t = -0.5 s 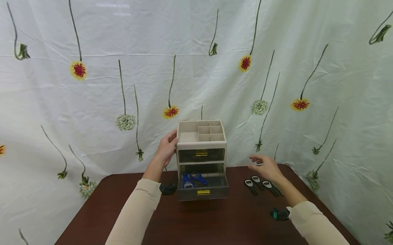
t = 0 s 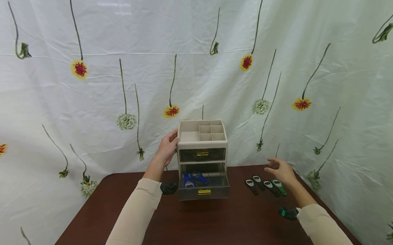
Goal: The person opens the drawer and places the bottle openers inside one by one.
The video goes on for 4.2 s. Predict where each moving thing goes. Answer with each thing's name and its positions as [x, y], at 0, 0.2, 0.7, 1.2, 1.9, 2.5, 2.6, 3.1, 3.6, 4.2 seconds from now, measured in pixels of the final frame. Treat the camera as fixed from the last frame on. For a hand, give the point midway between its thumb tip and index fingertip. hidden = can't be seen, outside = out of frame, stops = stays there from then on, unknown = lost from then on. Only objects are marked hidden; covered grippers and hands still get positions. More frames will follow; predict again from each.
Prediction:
green bottle opener: [279, 186] [279, 186] [279, 186] [278, 186] [278, 184] [279, 182] [279, 180] [269, 172] [254, 166] [241, 164]
right hand: [257, 164] [261, 168] [270, 179] [269, 182] [269, 183] [270, 181] [270, 179] [259, 171] [244, 166] [231, 164]

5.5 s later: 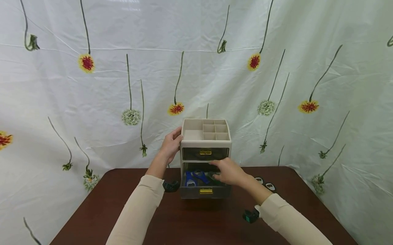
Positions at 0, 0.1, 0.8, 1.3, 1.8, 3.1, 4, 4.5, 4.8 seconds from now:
translucent middle drawer with gold handle: [206, 187] [206, 187] [206, 187] [206, 187] [206, 186] [205, 177] [205, 170] stops
right hand: [203, 170] [203, 169] [200, 180] [195, 199] [196, 191] [195, 178] [195, 171] stops

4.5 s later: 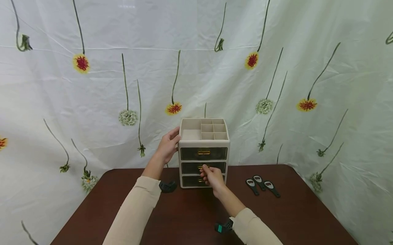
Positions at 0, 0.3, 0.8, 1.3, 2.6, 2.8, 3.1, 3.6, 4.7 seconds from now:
translucent bottom drawer with gold handle: [203, 181] [203, 181] [203, 181] [204, 181] [203, 184] [203, 186] [203, 188] [204, 192] [203, 200]
right hand: [194, 168] [194, 168] [191, 182] [194, 180] [193, 186] [193, 188] [193, 191] [193, 194] [193, 205]

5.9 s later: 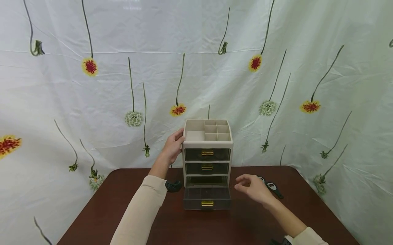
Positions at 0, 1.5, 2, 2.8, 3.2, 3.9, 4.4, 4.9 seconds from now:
black bottle opener: [274, 189] [274, 189] [273, 188] [277, 187] [277, 184] [255, 177] [236, 179] [220, 180]
right hand: [227, 184] [261, 174] [263, 183] [266, 185] [266, 183] [243, 177] [226, 178] [210, 180]

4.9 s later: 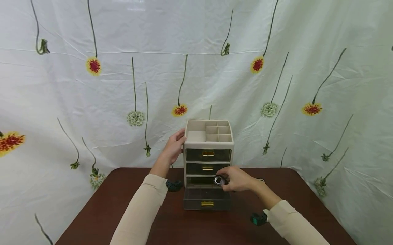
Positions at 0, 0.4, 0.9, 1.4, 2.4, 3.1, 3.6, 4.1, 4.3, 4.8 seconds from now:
black bottle opener: [221, 180] [211, 184] [197, 185] [194, 190] stops
right hand: [211, 180] [201, 183] [188, 184] [186, 180] [216, 174] [239, 169] [250, 173] [253, 179] [251, 180] [254, 182]

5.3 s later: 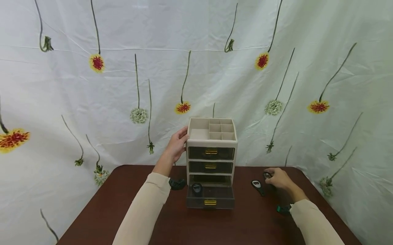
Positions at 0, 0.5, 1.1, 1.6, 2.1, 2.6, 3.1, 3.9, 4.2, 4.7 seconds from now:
black bottle opener: [268, 176] [259, 173] [253, 174] [243, 179] [222, 179] [211, 182] [207, 191] stops
right hand: [257, 176] [247, 173] [241, 175] [231, 178] [211, 179] [200, 181] [198, 180] [215, 177] [223, 176] [237, 175]

